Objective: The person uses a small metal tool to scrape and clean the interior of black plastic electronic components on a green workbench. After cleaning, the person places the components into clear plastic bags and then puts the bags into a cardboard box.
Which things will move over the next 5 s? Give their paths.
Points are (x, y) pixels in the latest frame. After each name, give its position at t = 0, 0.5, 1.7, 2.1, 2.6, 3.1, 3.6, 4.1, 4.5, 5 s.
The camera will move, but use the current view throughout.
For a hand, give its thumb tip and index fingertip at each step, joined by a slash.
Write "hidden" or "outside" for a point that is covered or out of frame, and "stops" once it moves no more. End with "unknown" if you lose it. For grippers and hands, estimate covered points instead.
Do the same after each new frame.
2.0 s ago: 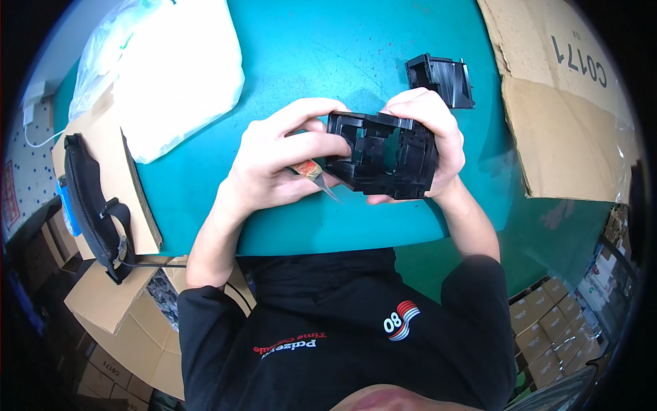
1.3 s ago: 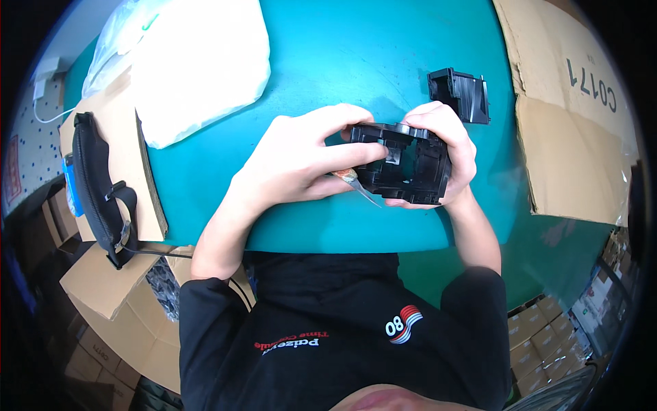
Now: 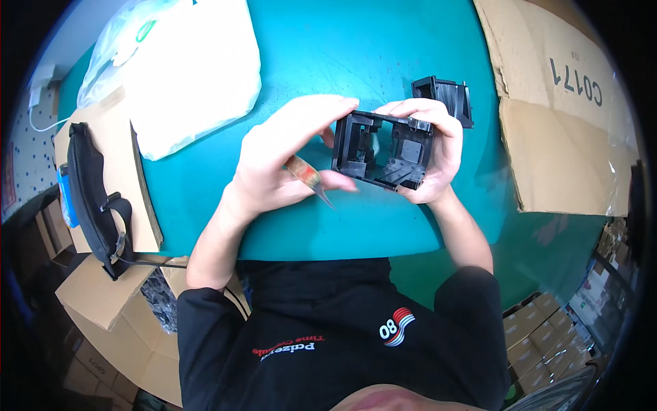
black plastic housing: (383, 150) (326, 78) (306, 51) stops
black plastic housing: (445, 100) (445, 100) (445, 100) (391, 129) stops
red-handled metal scraper knife: (304, 172) (253, 127) (285, 109) (337, 132) (348, 151) (347, 151) (353, 139) (350, 150) (349, 122) (350, 117)
left hand: (352, 196)/(351, 101) (307, 114)/(282, 67) (306, 89)/(295, 79) (346, 149)/(339, 110) (345, 160)/(347, 138) (339, 159)/(343, 141) (341, 148)/(341, 133) (342, 156)/(341, 145) (343, 126)/(336, 118) (344, 123)/(339, 114)
right hand: (373, 189)/(412, 113) (415, 121)/(458, 84) (415, 138)/(428, 59) (370, 161)/(388, 95) (358, 163)/(380, 101) (357, 164)/(379, 105) (358, 164)/(380, 105) (357, 163)/(380, 105) (355, 160)/(388, 102) (357, 161)/(391, 105)

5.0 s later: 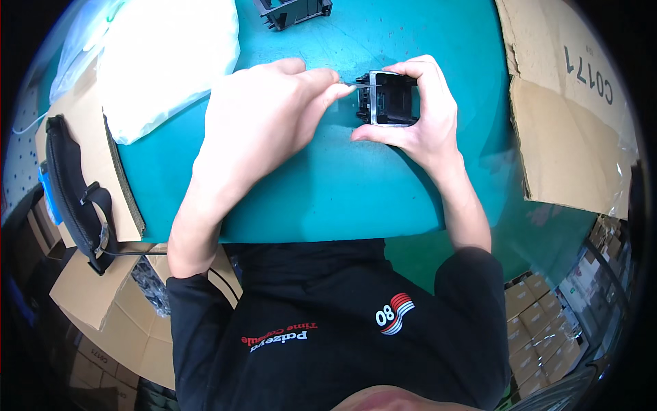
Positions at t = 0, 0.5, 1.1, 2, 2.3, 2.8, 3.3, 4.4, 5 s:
black plastic housing: (388, 99) (386, 99) (387, 132) (389, 141) (386, 145) (396, 131) (393, 127) (400, 118) (401, 101)
red-handled metal scraper knife: (343, 84) (322, 60) (361, 98) (364, 104) (360, 109) (350, 103) (352, 126) (334, 117) (356, 118)
left hand: (336, 90)/(329, 80) (315, 70)/(295, 72) (345, 106)/(358, 89) (347, 111)/(363, 91) (338, 117)/(357, 94) (331, 114)/(347, 85) (336, 137)/(334, 125) (333, 125)/(331, 112) (346, 126)/(356, 95)
right hand: (350, 134)/(392, 71) (352, 135)/(375, 58) (422, 174)/(388, 72) (434, 186)/(388, 77) (431, 182)/(380, 85) (414, 211)/(412, 85) (366, 195)/(413, 105) (365, 166)/(394, 103) (459, 63)/(383, 62)

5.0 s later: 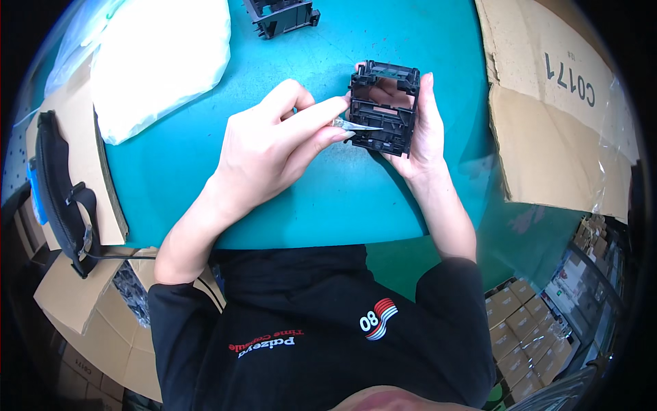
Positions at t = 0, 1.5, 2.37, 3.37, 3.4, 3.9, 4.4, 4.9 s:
black plastic housing: (383, 109) (376, 119) (363, 115) (372, 144) (371, 144) (372, 145) (372, 148) (381, 148)
red-handled metal scraper knife: (339, 123) (341, 133) (312, 134) (318, 166) (317, 167) (312, 168) (310, 164) (305, 166)
left hand: (330, 132)/(340, 102) (340, 142)/(340, 120) (348, 161)/(344, 78) (300, 158)/(352, 136) (301, 160)/(351, 137) (309, 164)/(347, 131) stops
right hand: (439, 72)/(367, 71) (416, 83)/(356, 76) (344, 140)/(372, 58) (347, 180)/(386, 93) (347, 182)/(385, 93) (346, 186)/(383, 97) (346, 185)/(386, 100) (351, 187)/(400, 100)

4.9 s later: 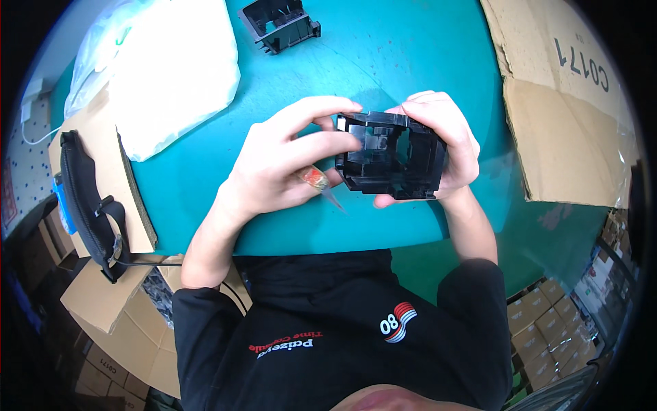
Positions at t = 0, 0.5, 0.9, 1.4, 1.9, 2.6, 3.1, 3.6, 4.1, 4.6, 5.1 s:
black plastic housing: (391, 155) (316, 81) (307, 67) stops
red-handled metal scraper knife: (315, 178) (296, 123) (275, 104) (285, 101) (294, 113) (237, 115) stops
clear plastic bag: hidden hidden hidden hidden hidden hidden hidden (283, 109) (352, 119) (338, 79) (301, 102)
left hand: (325, 168)/(354, 141) (306, 114)/(304, 84) (279, 103)/(266, 97) (290, 104)/(275, 97) (296, 113)/(289, 100) (217, 60)/(205, 49) (215, 63)/(208, 54) (340, 143)/(337, 135) (334, 130)/(315, 83) (280, 86)/(285, 79) (303, 139)/(284, 132)
right hand: (364, 195)/(403, 107) (372, 107)/(385, 60) (397, 89)/(400, 72) outside outside (365, 34)/(362, 31) (383, 59)/(377, 54) (312, 161)/(322, 72) (394, 67)/(394, 78) (403, 48)/(384, 58) (278, 204)/(301, 128)

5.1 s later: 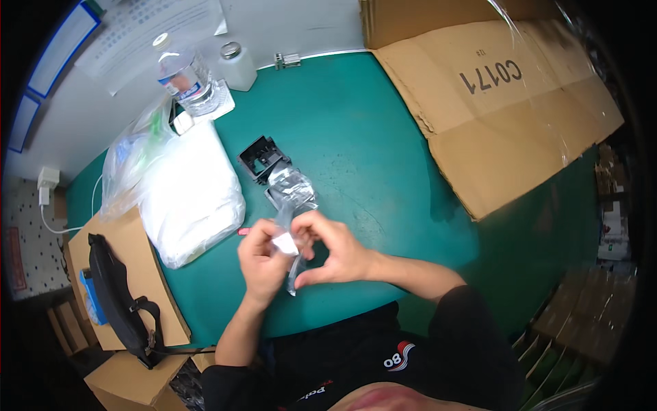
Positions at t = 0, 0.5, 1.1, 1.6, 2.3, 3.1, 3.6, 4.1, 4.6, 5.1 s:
black plastic housing: (288, 189) (288, 189) (288, 189) (288, 189) (288, 189) (288, 189) (309, 217) (310, 216) (287, 204) (286, 211)
clear plastic bag: (291, 216) (297, 211) (307, 219) (305, 219) (312, 224) (340, 169) (312, 165) (302, 186) (287, 190) (288, 201)
left hand: (297, 240)/(284, 237) (293, 236)/(277, 233) (290, 228)/(282, 222) (287, 231)/(283, 231) (306, 233)/(298, 220) (314, 235)/(289, 189) (313, 232)/(285, 205) (300, 233)/(292, 203) (292, 223)/(267, 198) (308, 227)/(257, 215)
right hand: (291, 284)/(294, 232) (316, 225)/(308, 217) (329, 209)/(330, 203) (326, 216)/(334, 201) (323, 230)/(329, 228) (364, 161)/(349, 138) (337, 168)/(329, 156) (326, 188)/(313, 168) (316, 210)/(317, 203) (311, 217)/(318, 215)

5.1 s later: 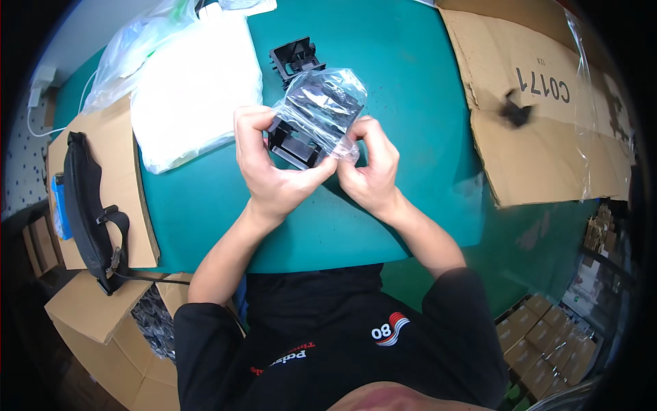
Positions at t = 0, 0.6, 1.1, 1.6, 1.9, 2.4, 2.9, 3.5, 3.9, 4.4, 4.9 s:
black plastic housing: (312, 125) (345, 114) (305, 89) (348, 103) (386, 82) (411, 72) stops
clear plastic bag: (321, 113) (344, 108) (303, 101) (351, 113) (390, 84) (417, 73) stops
clear plastic bag: hidden hidden hidden hidden hidden hidden (253, 120) (327, 135) (298, 137) (305, 135) (334, 158)
left hand: (332, 151)/(278, 119) (343, 155)/(326, 129) (280, 112)/(271, 97) (330, 135)/(318, 106) (285, 109)/(277, 94) (228, 98)/(208, 83) (256, 116)/(256, 103) (284, 133)/(283, 127) (252, 103)/(274, 105) (255, 109)/(263, 106) (358, 162)/(322, 151)
right hand: (337, 142)/(349, 140) (356, 115)/(366, 123) (334, 145)/(353, 157) (356, 122)/(374, 127) (414, 87)/(414, 88) (452, 80)/(460, 71) (326, 163)/(354, 107) (357, 97)/(343, 118) (341, 95)/(332, 124) (358, 108)/(357, 102) (323, 168)/(342, 153)

